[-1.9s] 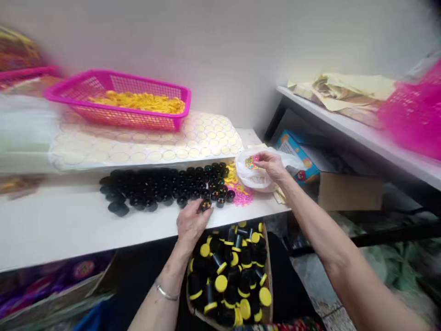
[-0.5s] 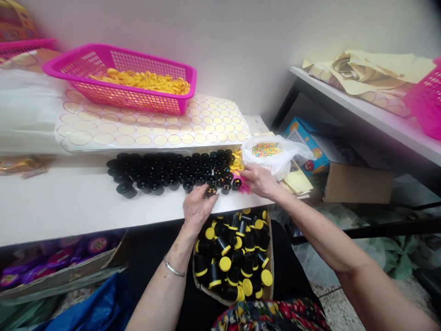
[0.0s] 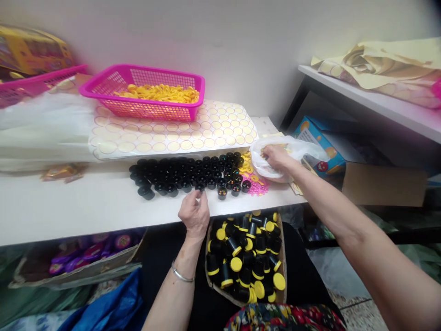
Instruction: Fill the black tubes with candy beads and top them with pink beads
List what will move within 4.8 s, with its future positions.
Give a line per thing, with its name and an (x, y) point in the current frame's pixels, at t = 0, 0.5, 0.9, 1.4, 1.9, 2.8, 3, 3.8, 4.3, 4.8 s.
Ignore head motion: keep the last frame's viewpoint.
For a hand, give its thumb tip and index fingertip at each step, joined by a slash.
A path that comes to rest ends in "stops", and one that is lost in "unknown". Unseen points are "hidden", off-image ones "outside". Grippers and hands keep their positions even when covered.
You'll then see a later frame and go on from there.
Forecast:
small pink scoop: (261, 159) (271, 149) (260, 150) (229, 162) (238, 154) (233, 157) (259, 145) (268, 146) (240, 148) (225, 159)
left hand: (203, 194)/(202, 193) (207, 191)/(198, 183) stops
right hand: (271, 161)/(267, 160) (268, 153)/(269, 150) (257, 155)/(261, 151) (229, 166)/(228, 163) (238, 158)/(236, 156) (239, 161)/(234, 164) (257, 145)/(254, 146) (265, 150)/(267, 148) (241, 152)/(242, 149) (229, 160)/(226, 164)

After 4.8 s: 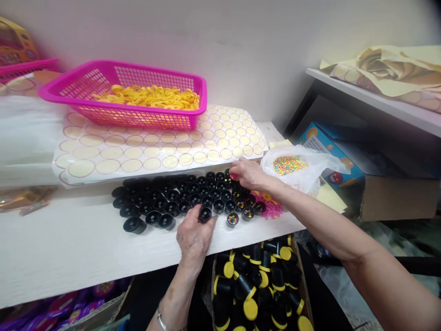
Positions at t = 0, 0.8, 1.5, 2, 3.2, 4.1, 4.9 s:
small pink scoop: (234, 176) (281, 168) (276, 157) (227, 172) (284, 166) (285, 167) (246, 175)
right hand: (238, 176)/(236, 181) (284, 170)/(280, 171) (272, 164)/(275, 157) (230, 173)/(227, 177) (279, 170)/(280, 167) (287, 170)/(284, 171) (248, 180)/(248, 176)

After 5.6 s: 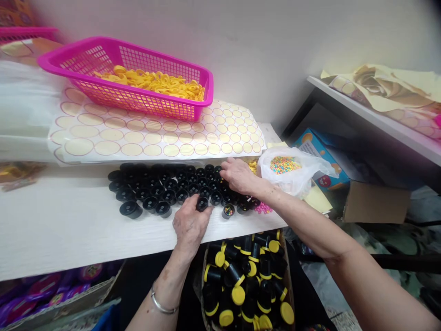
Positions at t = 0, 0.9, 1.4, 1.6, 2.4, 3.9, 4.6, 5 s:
small pink scoop: hidden (280, 164) (248, 163) (230, 161) (242, 158) (282, 165) (283, 161) (266, 165)
right hand: (228, 178)/(225, 181) (276, 168)/(278, 163) (249, 168)/(251, 162) (227, 166)/(226, 164) (246, 160)/(238, 162) (279, 168)/(278, 166) (280, 165)/(281, 161) (264, 170)/(266, 161)

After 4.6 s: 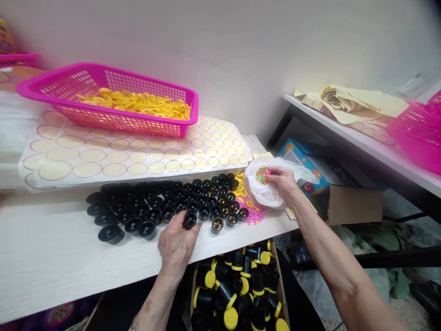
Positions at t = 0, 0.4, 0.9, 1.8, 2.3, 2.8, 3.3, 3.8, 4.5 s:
small pink scoop: (268, 172) (250, 177) (204, 189) (246, 168) (262, 177) (262, 176) (212, 196) (220, 186) (263, 178)
right hand: (265, 176)/(267, 171) (249, 182)/(250, 174) (205, 191)/(201, 191) (246, 173)/(245, 166) (261, 184)/(256, 183) (260, 180)/(263, 176) (212, 200)/(209, 200) (224, 187)/(220, 192) (261, 183)/(260, 178)

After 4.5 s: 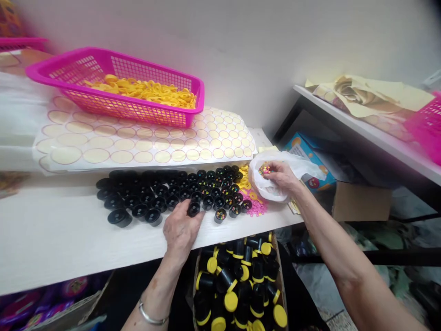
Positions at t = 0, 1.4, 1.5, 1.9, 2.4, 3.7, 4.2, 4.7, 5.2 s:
small pink scoop: (267, 171) (219, 188) (219, 187) (271, 170) (267, 170) (207, 179) (208, 179) (208, 178) (211, 187)
right hand: (265, 175)/(264, 171) (225, 190)/(223, 197) (226, 189)/(223, 195) (269, 173)/(266, 171) (265, 175)/(267, 169) (209, 183)/(205, 182) (210, 182)/(204, 181) (210, 184)/(205, 180) (211, 189)/(208, 190)

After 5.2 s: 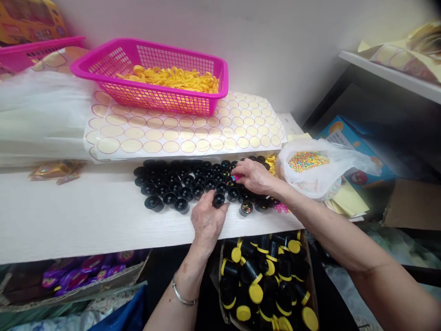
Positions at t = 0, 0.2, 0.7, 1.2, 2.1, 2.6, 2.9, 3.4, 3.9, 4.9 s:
small pink scoop: (236, 177) (236, 178) (235, 177) (239, 178) (238, 186) (304, 165) (294, 163) (258, 179) (275, 170) (300, 158)
left hand: (224, 202)/(217, 191) (225, 202)/(217, 191) (225, 202)/(218, 191) (225, 202)/(217, 191) (226, 202)/(217, 191) (226, 200)/(216, 190) (226, 201)/(216, 190) (226, 206)/(223, 196) (224, 205)/(224, 203) (225, 203)/(221, 195)
right hand: (236, 179)/(233, 180) (237, 180)/(234, 181) (237, 179)/(232, 180) (239, 183)/(233, 181) (243, 189)/(241, 192) (306, 168)/(301, 169) (295, 169)/(291, 168) (258, 185)/(256, 180) (221, 206)/(225, 208) (298, 162)/(299, 159)

